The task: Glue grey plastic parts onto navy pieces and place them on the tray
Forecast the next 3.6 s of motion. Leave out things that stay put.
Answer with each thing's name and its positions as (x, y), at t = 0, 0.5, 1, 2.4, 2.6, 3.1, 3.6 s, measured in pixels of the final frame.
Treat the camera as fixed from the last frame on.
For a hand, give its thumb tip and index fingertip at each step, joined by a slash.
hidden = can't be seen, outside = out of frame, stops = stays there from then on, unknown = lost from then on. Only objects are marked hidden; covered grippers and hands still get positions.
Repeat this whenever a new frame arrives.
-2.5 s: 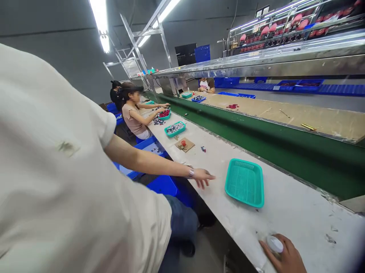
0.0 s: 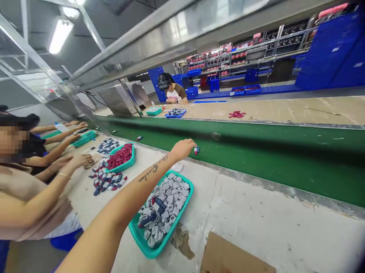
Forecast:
navy piece with grey band and red tip: (196, 150) (196, 150) (209, 148) outside outside outside outside
left hand: (196, 148)/(196, 146) (140, 223)/(148, 223) (162, 240)/(162, 233) outside outside outside outside

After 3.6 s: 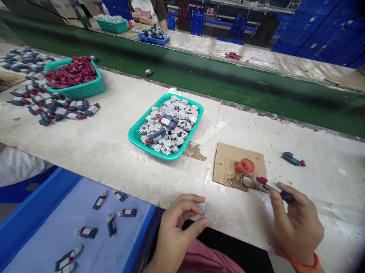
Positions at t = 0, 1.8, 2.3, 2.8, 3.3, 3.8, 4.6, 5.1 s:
navy piece with grey band and red tip: (149, 72) (149, 72) (149, 72) (190, 69) hidden (277, 187) (256, 183) (266, 184)
right hand: (271, 195)/(280, 184) (278, 213)/(270, 196) (222, 87)/(219, 85) (190, 85)/(190, 83) (271, 68)/(262, 75) (273, 192)/(271, 182) (267, 189)/(265, 179) (275, 191)/(277, 179)

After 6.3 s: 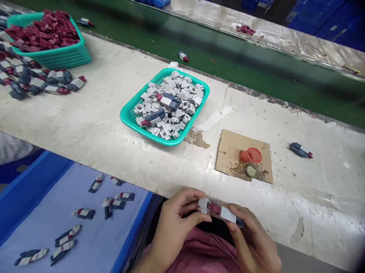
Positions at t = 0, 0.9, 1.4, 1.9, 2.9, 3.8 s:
navy piece with grey band and red tip: (228, 215) (228, 230) (107, 210) hidden hidden hidden
small grey plastic part: (204, 206) (208, 227) (98, 207) hidden hidden hidden
navy piece with grey band and red tip: (184, 56) (184, 56) (184, 56) (184, 56) hidden (275, 178)
left hand: (211, 216)/(204, 198) (220, 242)/(215, 222) (103, 214)/(108, 212) (135, 153)/(151, 142) (171, 132)/(176, 140) (216, 220)/(215, 207)

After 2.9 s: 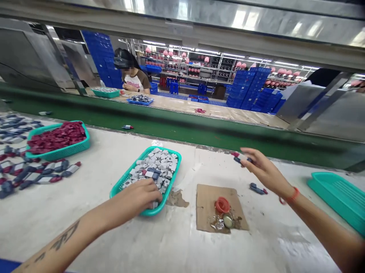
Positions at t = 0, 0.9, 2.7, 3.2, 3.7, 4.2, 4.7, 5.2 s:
navy piece with grey band and red tip: (242, 159) (227, 225) hidden hidden hidden hidden hidden hidden
navy piece with grey band and red tip: (128, 127) (128, 127) (128, 127) (128, 127) (152, 136) (248, 171) (270, 266) (242, 245)
small grey plastic part: hidden hidden hidden hidden hidden (171, 177) outside outside
left hand: (153, 201)/(158, 207) outside unknown
right hand: (242, 159)/(239, 151) (240, 231)/(232, 218) unknown

